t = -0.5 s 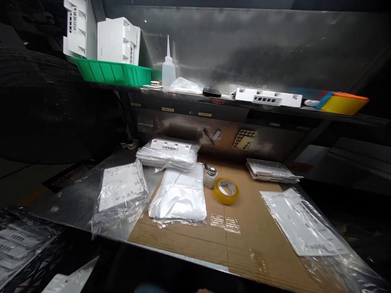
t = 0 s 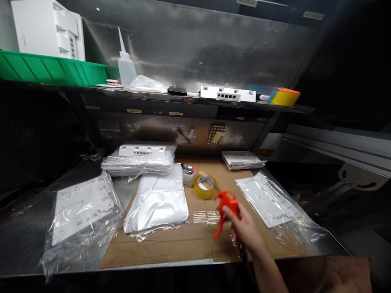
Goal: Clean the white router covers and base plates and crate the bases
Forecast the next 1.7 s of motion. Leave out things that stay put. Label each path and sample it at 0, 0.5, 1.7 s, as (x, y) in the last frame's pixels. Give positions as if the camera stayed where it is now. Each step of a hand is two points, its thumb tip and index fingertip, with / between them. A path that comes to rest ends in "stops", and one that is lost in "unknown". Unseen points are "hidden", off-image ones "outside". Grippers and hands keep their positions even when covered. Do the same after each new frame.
white router cover: hidden (162, 268) (216, 236)
orange air blow gun: (229, 210) (227, 201) (227, 201)
right hand: (222, 210)/(221, 208) (213, 233)/(199, 232) (247, 223)/(232, 220)

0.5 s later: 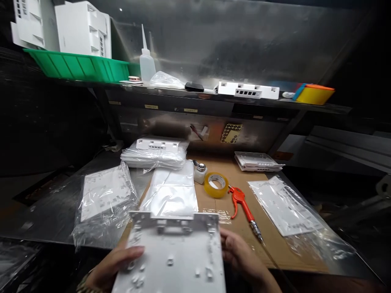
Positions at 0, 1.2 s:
white router cover: (172, 256) (225, 235)
left hand: (153, 242)/(159, 236) (170, 197)/(167, 195)
right hand: (224, 231)/(209, 228) (260, 227)/(242, 222)

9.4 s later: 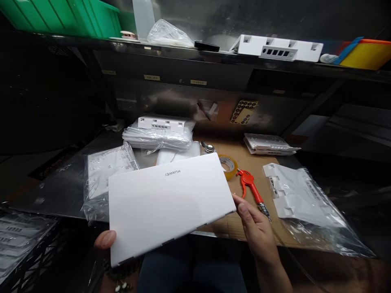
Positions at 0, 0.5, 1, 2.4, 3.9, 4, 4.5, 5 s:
white router cover: (170, 205) (175, 210) (180, 209) (183, 198) (143, 194) (146, 190) (153, 186) (159, 186)
small white wipe: hidden hidden hidden (235, 181) (217, 142) (212, 145) (161, 202) (144, 229)
right hand: (238, 206)/(229, 196) (236, 212)/(224, 203) (232, 207)/(225, 195) (229, 182)/(232, 179) (213, 142)/(216, 144) (212, 144)/(214, 146) (166, 205)/(160, 198) (150, 233)/(144, 230)

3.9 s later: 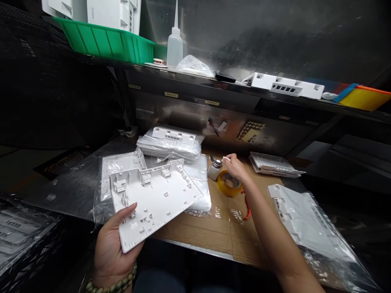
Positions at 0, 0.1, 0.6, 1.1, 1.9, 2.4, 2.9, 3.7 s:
white router cover: (156, 202) (159, 198) (167, 195) (173, 196) (162, 201) (160, 210) (173, 222) (192, 204)
small white wipe: (225, 158) (221, 161) (179, 212) (161, 237) (220, 201) (233, 192) (232, 181) (200, 197)
left hand: (141, 205)/(136, 188) (144, 203)/(139, 185) (163, 194)/(166, 185) (170, 200)/(160, 180) (140, 213)/(129, 184) (132, 226)/(128, 196) (144, 243)/(146, 206) (193, 218)/(178, 191)
right hand: (222, 158)/(224, 159) (220, 160)/(222, 161) (183, 215)/(178, 207) (166, 241)/(162, 237) (220, 206)/(217, 202) (232, 194)/(229, 191) (232, 182)/(231, 178) (207, 200)/(206, 194)

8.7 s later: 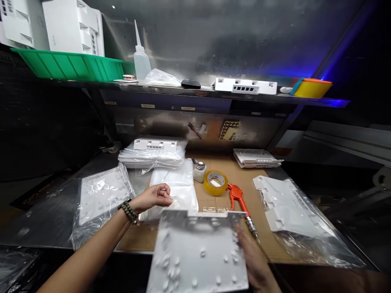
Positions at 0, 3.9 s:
white router cover: (200, 251) (93, 194)
clear plastic bag: (171, 189) (87, 205)
left hand: (174, 203)/(170, 198) (137, 210)/(138, 191)
right hand: (234, 225)/(220, 222) (282, 157)/(286, 155)

